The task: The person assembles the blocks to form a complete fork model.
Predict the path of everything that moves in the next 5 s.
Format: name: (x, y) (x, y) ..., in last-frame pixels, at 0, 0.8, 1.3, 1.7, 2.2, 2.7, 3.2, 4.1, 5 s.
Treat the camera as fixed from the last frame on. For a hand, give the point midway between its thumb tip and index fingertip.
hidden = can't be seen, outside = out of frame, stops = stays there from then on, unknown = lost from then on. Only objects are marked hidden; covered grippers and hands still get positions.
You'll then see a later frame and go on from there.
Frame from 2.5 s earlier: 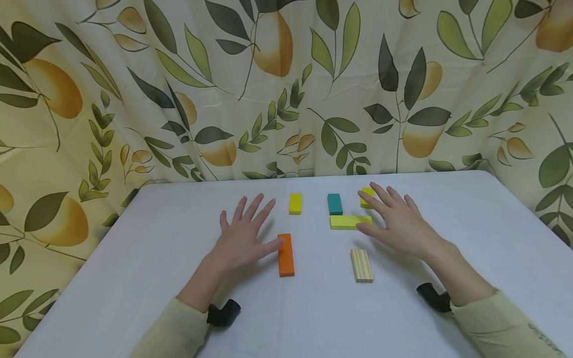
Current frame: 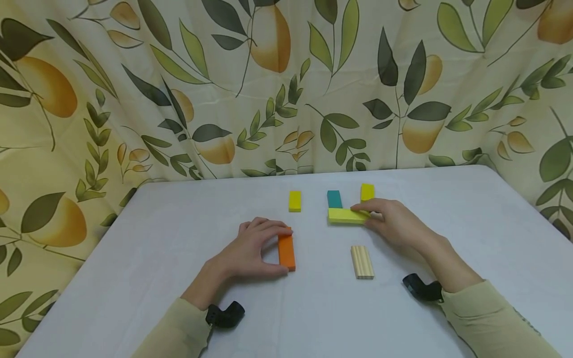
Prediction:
long orange block: (286, 250) (310, 247) (322, 248) (327, 250) (328, 253) (328, 253) (328, 252) stops
long pale yellow block: (349, 216) (337, 211) (329, 212) (325, 213) (326, 218) stops
left hand: (301, 249) (324, 246) (337, 250) (342, 251) (342, 254) (342, 256) stops
right hand: (369, 216) (357, 212) (348, 213) (344, 214) (345, 219) stops

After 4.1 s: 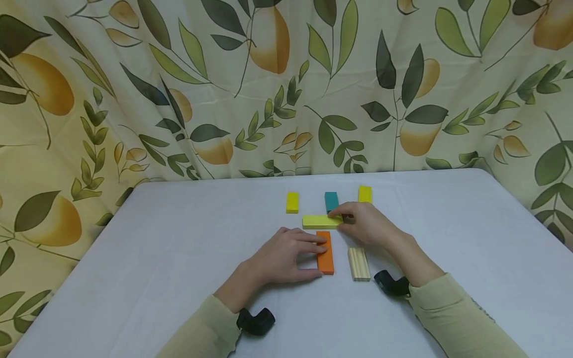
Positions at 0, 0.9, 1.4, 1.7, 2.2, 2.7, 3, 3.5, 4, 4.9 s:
left hand: (335, 261) (335, 257) (335, 257) (335, 257) (335, 257) (335, 257) (335, 255) (324, 242) (329, 236) (335, 243)

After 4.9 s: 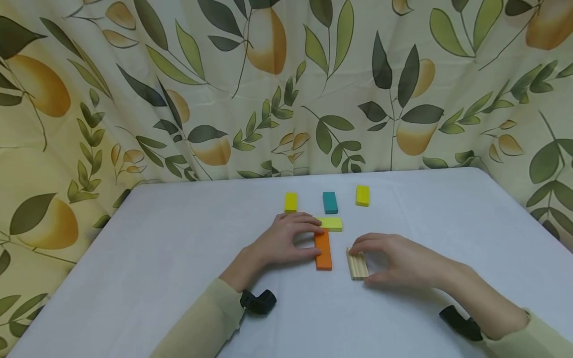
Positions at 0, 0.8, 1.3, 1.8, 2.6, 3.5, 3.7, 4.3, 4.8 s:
natural wood block: (357, 264) (355, 262) (347, 262) (340, 266) (334, 276) (333, 285) (333, 286) (332, 289) (329, 292)
right hand: (365, 269) (362, 266) (355, 267) (347, 271) (343, 282) (340, 290) (340, 290) (340, 293) (337, 296)

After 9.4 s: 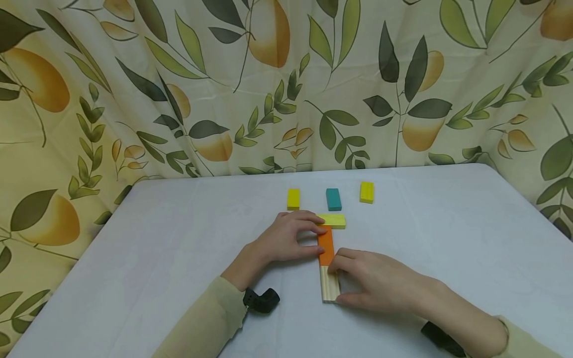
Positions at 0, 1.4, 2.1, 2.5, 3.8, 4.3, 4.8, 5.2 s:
left hand: (335, 241) (341, 250) stops
right hand: (343, 288) (359, 223) (368, 197) (372, 193) (376, 193) (376, 193) (372, 195) (368, 196)

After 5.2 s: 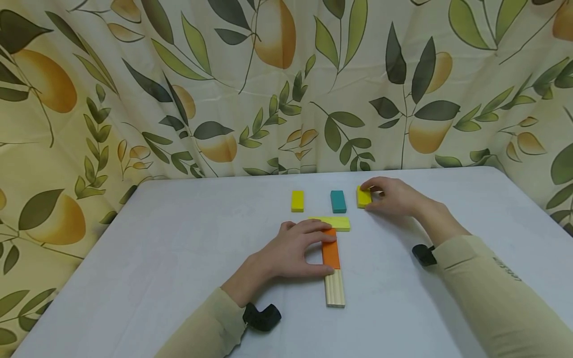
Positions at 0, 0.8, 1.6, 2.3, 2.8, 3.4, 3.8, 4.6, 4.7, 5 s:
short yellow block: (364, 198) (357, 203) (352, 206) (349, 206) (346, 206) (347, 207) (347, 207) (346, 207) (345, 207) hidden
right hand: (373, 199) (364, 204) (361, 208) stops

